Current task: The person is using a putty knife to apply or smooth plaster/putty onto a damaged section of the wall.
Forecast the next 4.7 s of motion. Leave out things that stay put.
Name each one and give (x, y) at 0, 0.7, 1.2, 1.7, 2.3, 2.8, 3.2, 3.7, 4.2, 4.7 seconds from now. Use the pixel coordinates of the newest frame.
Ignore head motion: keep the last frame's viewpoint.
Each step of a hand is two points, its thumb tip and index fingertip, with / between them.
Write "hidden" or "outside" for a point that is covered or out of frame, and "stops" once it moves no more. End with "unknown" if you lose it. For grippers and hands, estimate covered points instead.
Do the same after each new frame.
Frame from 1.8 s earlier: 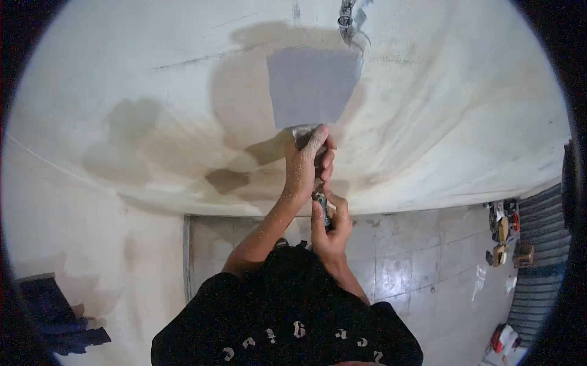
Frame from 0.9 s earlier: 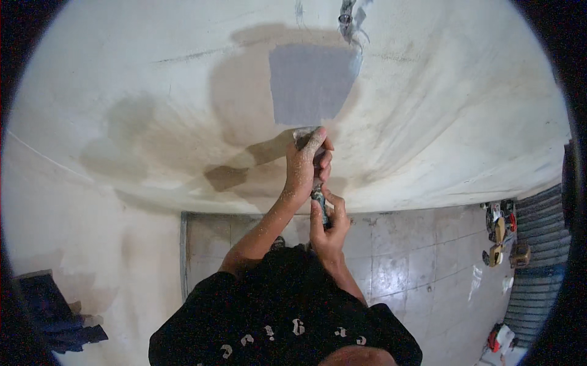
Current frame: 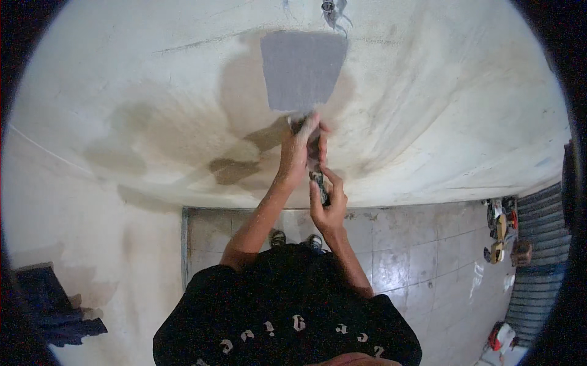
metal putty knife with dark handle: (314, 159) (337, 225) (342, 242) (339, 283) (328, 305) (333, 304) (337, 281) (341, 239) (314, 170) (314, 169)
left hand: (315, 117)/(320, 135) (248, 277)/(254, 278) (252, 252)/(251, 256) (245, 306)/(236, 307) (230, 304)/(235, 306) (253, 307)/(247, 304) (243, 300)/(241, 301) (268, 232)/(270, 221) (285, 149)/(295, 137) (305, 125)/(320, 124)
right hand: (312, 182)/(323, 165) (353, 267)/(356, 270) (339, 246)/(340, 250) (338, 284)/(339, 287) (328, 306)/(330, 312) (333, 305)/(334, 308) (328, 305)/(333, 307) (340, 248)/(343, 246) (321, 196)/(326, 178) (321, 189)/(322, 170)

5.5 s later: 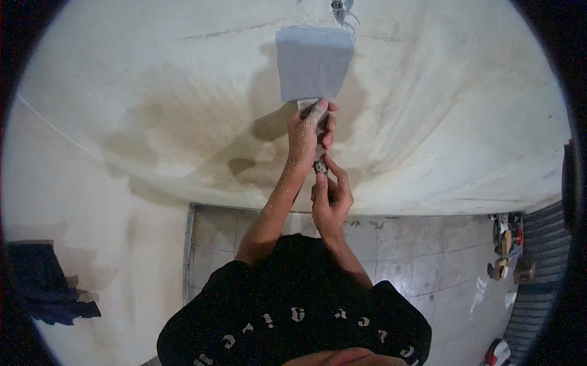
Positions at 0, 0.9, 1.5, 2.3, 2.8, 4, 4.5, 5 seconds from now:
left hand: (323, 98)/(333, 109) (327, 97)/(336, 110) (325, 97)/(334, 110) (327, 99)/(335, 111) (324, 101)/(333, 115) (328, 84)/(336, 99) (322, 101)/(330, 114) (316, 99)/(328, 111)

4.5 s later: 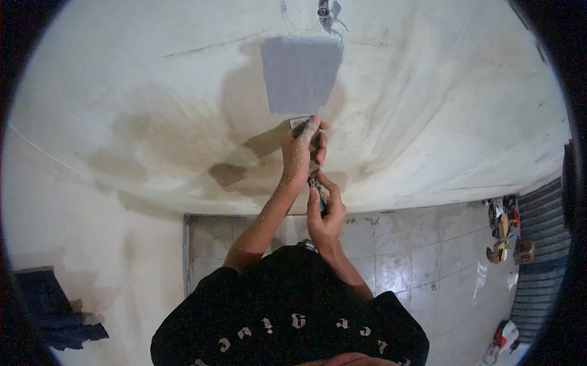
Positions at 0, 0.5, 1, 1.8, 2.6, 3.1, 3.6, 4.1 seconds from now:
left hand: (316, 114)/(324, 126) (309, 112)/(322, 122) (298, 125)/(316, 119) (316, 105)/(326, 116) (319, 99)/(326, 114) (319, 102)/(328, 115) (317, 108)/(327, 122) (321, 101)/(329, 116)
right hand: (314, 187)/(319, 173) (312, 183)/(323, 163) (317, 181)/(302, 173) (319, 180)/(326, 160) (310, 173)/(316, 159) (315, 177)/(321, 163) stops

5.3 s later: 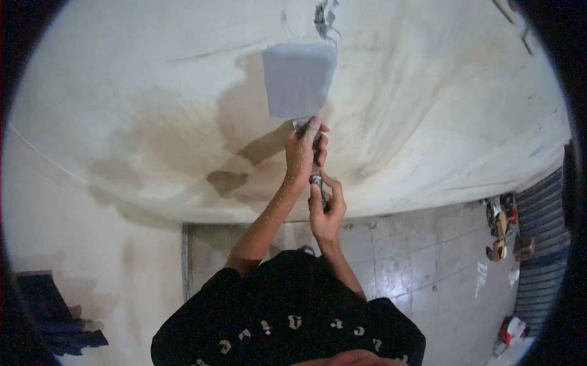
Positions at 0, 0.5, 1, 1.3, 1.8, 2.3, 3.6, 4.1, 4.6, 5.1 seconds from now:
metal putty knife with dark handle: (315, 166) (317, 163) (318, 160) (317, 149) (222, 271) (262, 252) (288, 235) (316, 160) (318, 165) (315, 177)
left hand: (318, 113)/(325, 127) (320, 113)/(327, 127) (321, 113)/(327, 126) (317, 104)/(325, 117) (249, 245)/(249, 239) (270, 248)/(267, 244) (300, 222)/(296, 229) (319, 113)/(327, 124) (320, 115)/(327, 129) (317, 125)/(324, 140)
right hand: (315, 181)/(322, 167) (318, 181)/(324, 168) (316, 179)/(323, 167) (316, 171)/(321, 157) (265, 271)/(252, 256) outside (236, 299)/(235, 289) (315, 189)/(321, 172) (319, 187)/(326, 173) (315, 198)/(322, 186)

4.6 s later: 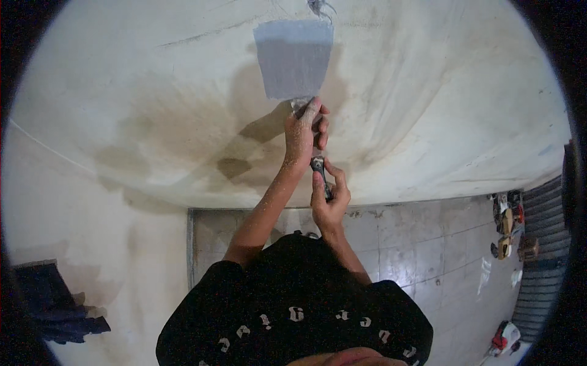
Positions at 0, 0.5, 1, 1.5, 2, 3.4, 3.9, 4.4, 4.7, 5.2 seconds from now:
metal putty knife with dark handle: (316, 149) (312, 161) (299, 145) (295, 147) (295, 154) (290, 144) (291, 138) (291, 120) (291, 120) (289, 110)
left hand: (318, 96)/(326, 111) (315, 107)/(322, 123) (293, 93)/(305, 106) (293, 97)/(303, 111) (296, 97)/(305, 114) (294, 83)/(302, 100) (296, 78)/(302, 96) (295, 62)/(303, 82) (294, 64)/(300, 83) (292, 50)/(299, 66)
right hand: (317, 171)/(325, 158) (312, 183)/(320, 170) (302, 168)/(311, 150) (297, 172)/(305, 155) (296, 174)/(305, 159) (291, 163)/(302, 149) (290, 158)/(301, 145) (290, 149)/(301, 134) (289, 151)/(299, 137) (286, 141)/(298, 124)

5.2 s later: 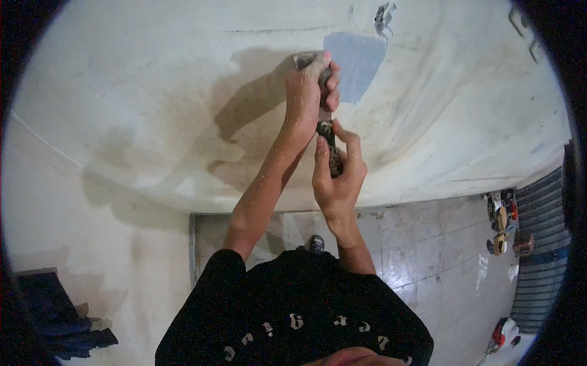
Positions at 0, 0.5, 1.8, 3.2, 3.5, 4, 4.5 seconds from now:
metal putty knife with dark handle: (325, 113) (324, 118) (315, 113) (328, 101) (340, 119) (337, 195) (334, 231)
left hand: (329, 56)/(333, 72) (328, 58)/(334, 74) (324, 51)/(326, 66) (337, 40)/(341, 57) (335, 81)/(340, 96) (223, 318)/(220, 320) (275, 252)/(278, 254)
right hand: (322, 142)/(332, 127) (322, 136)/(332, 121) (315, 132)/(324, 119) (325, 123)/(335, 111) (335, 141)/(341, 138) (335, 317)/(339, 320) (337, 237)/(339, 239)

